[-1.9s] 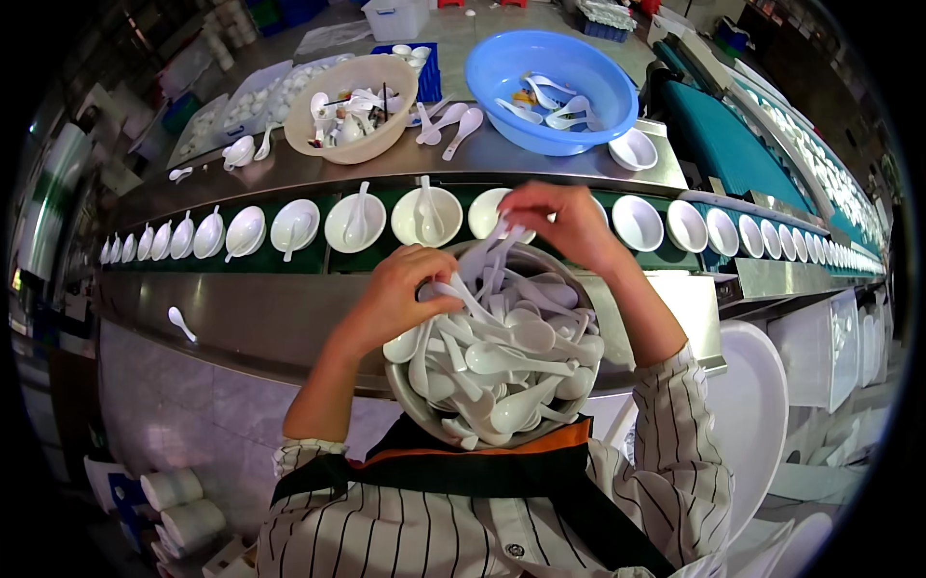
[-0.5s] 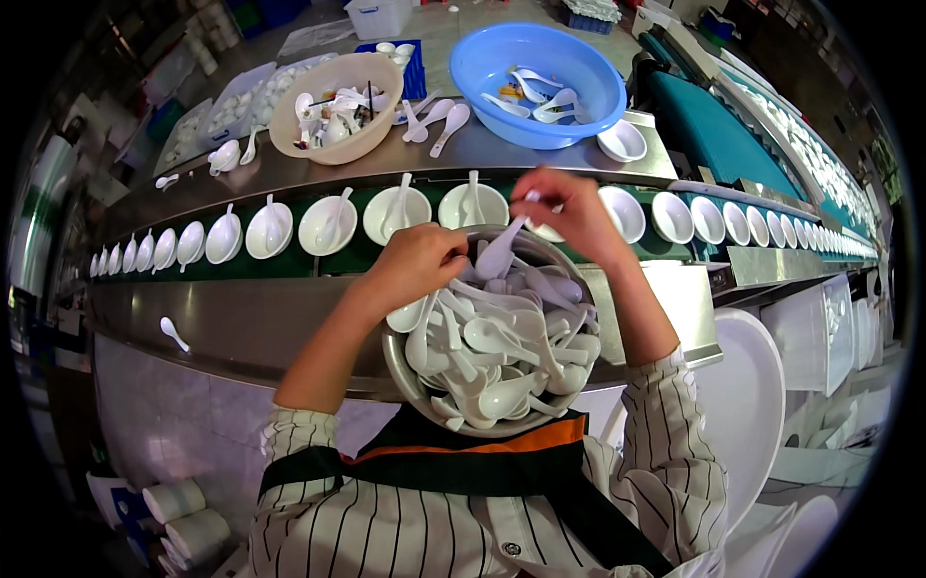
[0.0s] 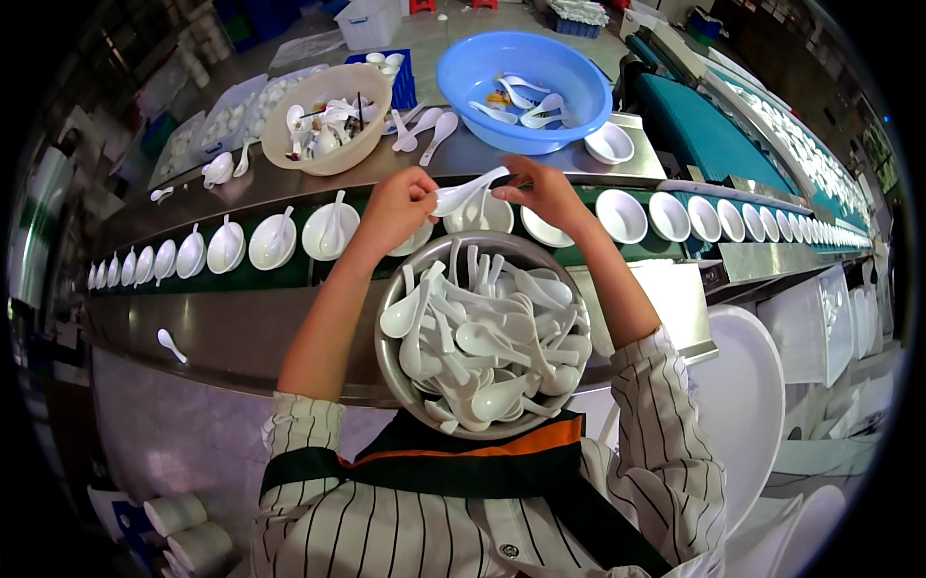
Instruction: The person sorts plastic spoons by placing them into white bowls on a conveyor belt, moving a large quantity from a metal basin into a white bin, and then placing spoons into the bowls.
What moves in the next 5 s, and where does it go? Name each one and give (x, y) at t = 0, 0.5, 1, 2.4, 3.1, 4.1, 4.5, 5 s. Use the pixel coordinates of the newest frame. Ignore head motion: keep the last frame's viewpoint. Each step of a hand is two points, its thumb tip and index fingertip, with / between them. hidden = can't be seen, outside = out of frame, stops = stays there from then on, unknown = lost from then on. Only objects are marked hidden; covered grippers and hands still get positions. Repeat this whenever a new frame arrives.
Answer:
metal basin of spoons: (483, 335) (486, 338) (528, 343) (528, 343) (528, 343) (528, 343) (593, 326) (582, 338)
white plastic spoon: (466, 191) (501, 207) (501, 207) (501, 207) (501, 207) hidden hidden hidden
white plastic spoon: hidden hidden hidden (500, 289) (456, 261) (529, 204) (476, 209) (476, 209)
white plastic spoon: hidden hidden hidden hidden (575, 192) (533, 197) stops
white plastic spoon: hidden hidden hidden hidden hidden (599, 203) (565, 206) (565, 206)
left hand: (438, 197)/(436, 197) (469, 243)/(469, 254) (472, 270)/(461, 257) (471, 275)/(455, 256) (469, 208)/(461, 216) (520, 191)/(510, 187) (566, 235)/(544, 247) (555, 240)/(541, 253)
right hand: (502, 186)/(511, 150) (516, 196)/(529, 167) (548, 260)/(535, 231) (546, 306)/(539, 292) (557, 185)/(565, 194) (602, 217)/(606, 199) (585, 349)/(562, 344) (577, 192)/(574, 192)

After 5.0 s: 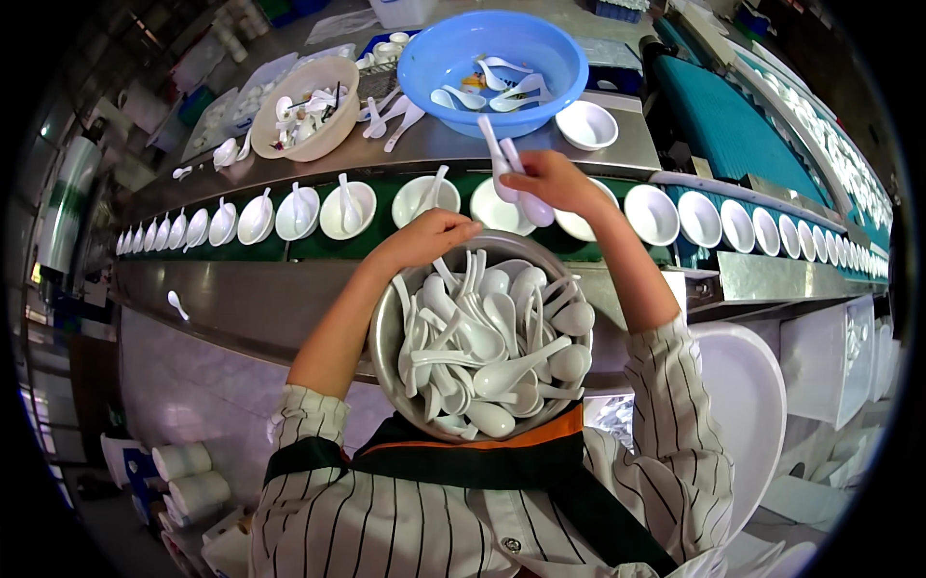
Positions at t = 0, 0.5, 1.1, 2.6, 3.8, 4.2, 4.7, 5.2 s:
white plastic spoon: (499, 163) (450, 201) (450, 201) (450, 201) hidden hidden hidden hidden
white plastic spoon: (528, 194) (518, 196) hidden (285, 213) (285, 213) hidden hidden hidden
white plastic spoon: hidden hidden (497, 190) (336, 210) (336, 210) (336, 210) hidden hidden
white plastic spoon: hidden hidden (558, 267) (477, 202) stops
white plastic spoon: hidden hidden hidden (551, 196) (409, 205) stops
white plastic spoon: hidden hidden hidden hidden (595, 171) (584, 195) (327, 216) (327, 216)
white plastic spoon: hidden hidden hidden hidden (498, 315) (515, 194) (602, 184) (389, 213)
left hand: (478, 231)/(469, 245) (463, 337)/(446, 327) (497, 153)/(501, 164) (550, 305)/(544, 288) (496, 301)/(494, 293) (480, 202)/(479, 201) (500, 285)/(496, 261) (498, 273)/(497, 244)
right hand: (503, 182)/(509, 181) (535, 199)/(549, 183) (586, 251)/(587, 237) (562, 189)/(576, 189) (594, 173)/(601, 178) (555, 204)/(567, 183) (594, 190)/(605, 180) (520, 234)/(515, 201)

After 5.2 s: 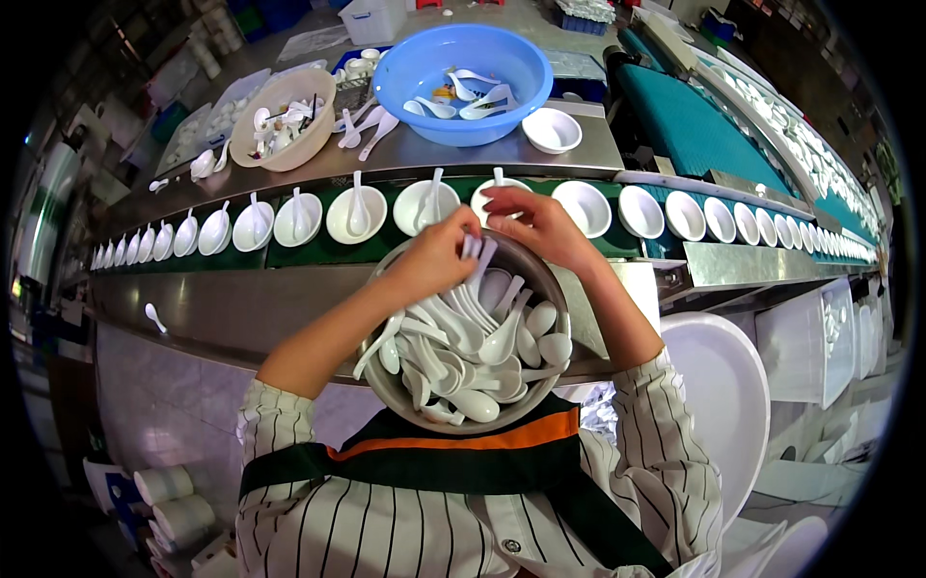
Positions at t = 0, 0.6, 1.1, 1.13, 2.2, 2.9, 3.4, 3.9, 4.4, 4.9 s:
white plastic spoon: (469, 254) (507, 188) (447, 199) (447, 199) (447, 199) (447, 199) hidden hidden hidden hidden
white plastic spoon: (483, 263) (521, 177) (534, 199) (526, 200) (526, 200) (526, 200) (526, 200) hidden hidden hidden
white plastic spoon: hidden hidden hidden hidden (467, 272) (447, 200) (383, 199) stops
white plastic spoon: hidden hidden hidden hidden hidden hidden (469, 187) (555, 190) (499, 203) (499, 203)
left hand: (474, 266)/(472, 238) (465, 306)/(477, 279) (450, 331)/(463, 310) (449, 330)/(463, 310) (460, 286)/(453, 283) (469, 224)/(456, 236) (461, 172)/(471, 181) (485, 302)/(503, 276) (477, 319)/(488, 284) (471, 312)/(472, 295)
right hand: (493, 225)/(488, 196) (510, 175)/(521, 180) (534, 190)/(546, 168) (524, 207)/(529, 183) (501, 162)/(509, 177) (552, 168)/(557, 185) (558, 172)/(580, 158) (551, 200)/(559, 188) (495, 329)/(508, 284) (532, 162)/(536, 159)

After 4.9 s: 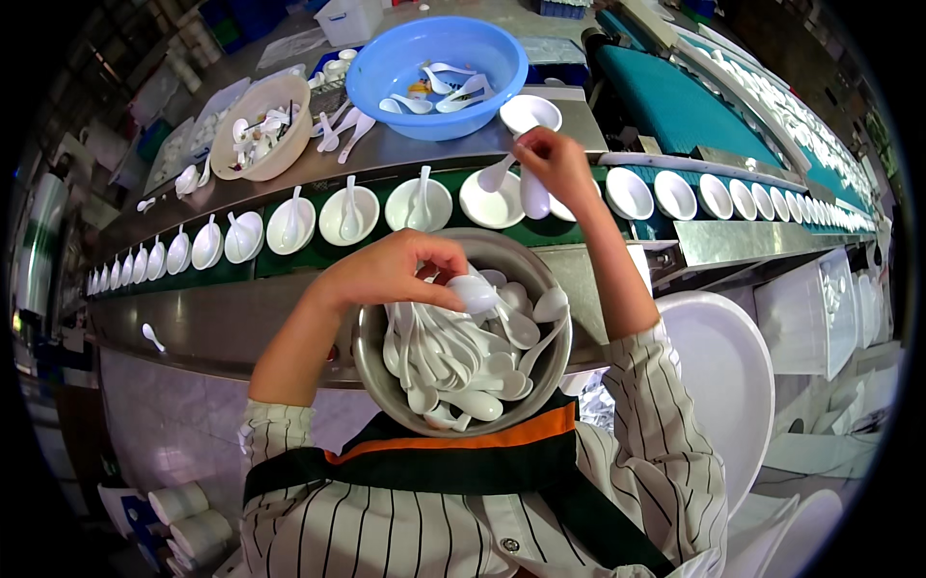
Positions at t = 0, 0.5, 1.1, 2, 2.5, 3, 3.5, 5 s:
white plastic spoon: (496, 172) (429, 201) (429, 201) (429, 201) hidden hidden hidden hidden
white plastic spoon: (534, 191) (513, 193) (441, 195) (441, 195) (441, 195) hidden hidden hidden
white plastic spoon: (473, 293) (475, 225) (513, 165) (406, 201) (406, 201) (406, 201) (406, 201) hidden
white plastic spoon: hidden (488, 256) (498, 157) (483, 195) (483, 195) (483, 195) (483, 195) hidden
white plastic spoon: hidden hidden hidden hidden (440, 214) (446, 193) (386, 190) hidden
bunch of white spoons: hidden hidden hidden (464, 285) (516, 166) (545, 169) (492, 160) (509, 172)
left hand: (459, 313)/(460, 295) (467, 279)/(462, 262) (487, 267)/(507, 233) (438, 285)/(450, 270) (416, 216)/(418, 217) (429, 204)/(419, 213) (445, 205)/(439, 203) (451, 336)/(447, 328)
right hand: (517, 152)/(521, 149) (512, 174)/(519, 157) (502, 163)/(514, 170) (457, 308)/(442, 236) (512, 161)/(507, 161) (547, 172)/(550, 166) (496, 156)/(492, 152) (498, 175)/(524, 130)

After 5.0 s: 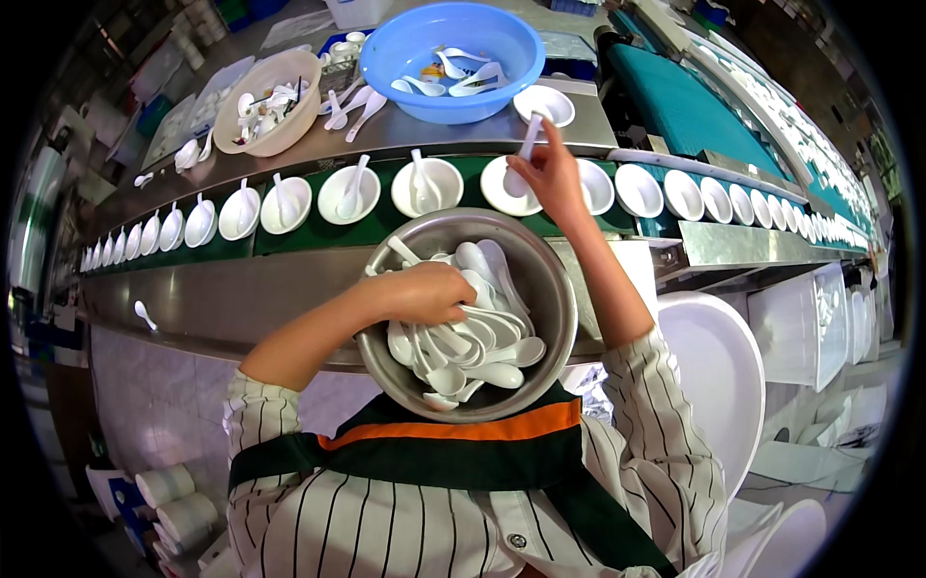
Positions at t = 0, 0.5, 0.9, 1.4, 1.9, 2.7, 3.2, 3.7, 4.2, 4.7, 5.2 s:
metal basin of spoons: (467, 315) (467, 315) (467, 315) (467, 315) (467, 315) (486, 323) stops
bunch of white spoons: hidden (467, 282) (514, 162) (553, 163) (571, 171) hidden hidden hidden hidden hidden hidden
bunch of white spoons: hidden hidden hidden hidden hidden hidden hidden (499, 284) (449, 194) (439, 171) (450, 176)
left hand: (458, 320)/(453, 311) (456, 288)/(465, 274) (441, 218)/(432, 211) (440, 276)/(440, 269) (343, 175)/(346, 171) (398, 192)/(418, 191) (436, 315)/(459, 311) (463, 292)/(476, 272) (479, 195)/(478, 194) (452, 160)/(446, 178) (465, 161)/(466, 185)
right hand: (512, 162)/(540, 120) (469, 301)/(458, 249) (511, 184)/(524, 176) (556, 165)/(561, 168) (580, 170)/(581, 168) (468, 288)/(464, 263) (514, 153)/(515, 161) (504, 263)/(483, 206) (554, 198)/(544, 184) (559, 207)/(563, 193) (520, 206)/(519, 196)

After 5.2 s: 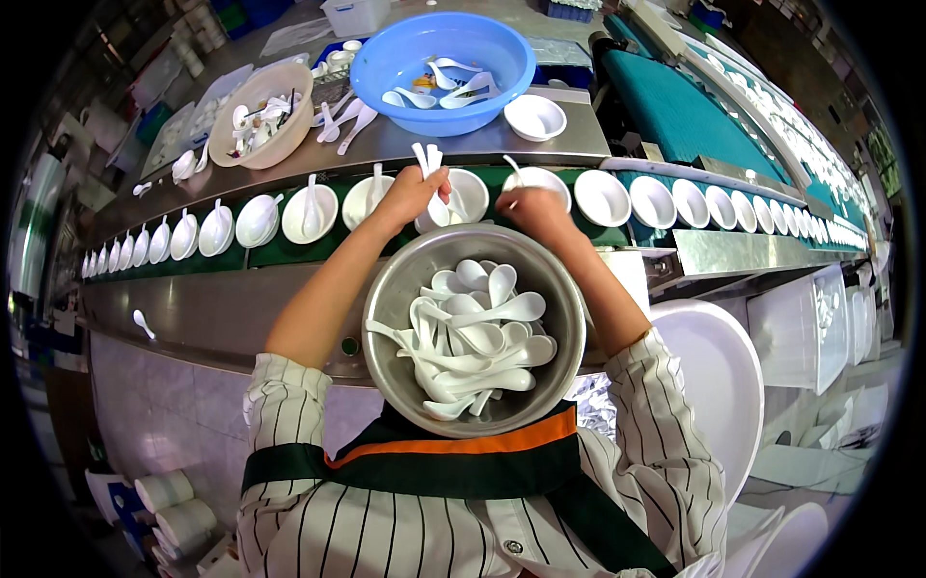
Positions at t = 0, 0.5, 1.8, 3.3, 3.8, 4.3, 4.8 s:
bunch of white spoons: (433, 185) (421, 193) (314, 240) (355, 181) (446, 180) hidden hidden
white plastic spoon: hidden hidden hidden hidden (568, 169) (529, 190) (529, 190)
left hand: (447, 170)/(449, 194) (431, 171)/(439, 199) (297, 216)/(298, 218) (367, 153)/(369, 175) (461, 155)/(447, 184) (499, 182)/(492, 167) (484, 296)/(515, 265)
right hand: (505, 215)/(505, 205) (467, 238)/(462, 230) (489, 322)/(478, 284) (474, 311)/(465, 268) (577, 180)/(578, 174) (515, 291)/(503, 283) (568, 197)/(567, 193)

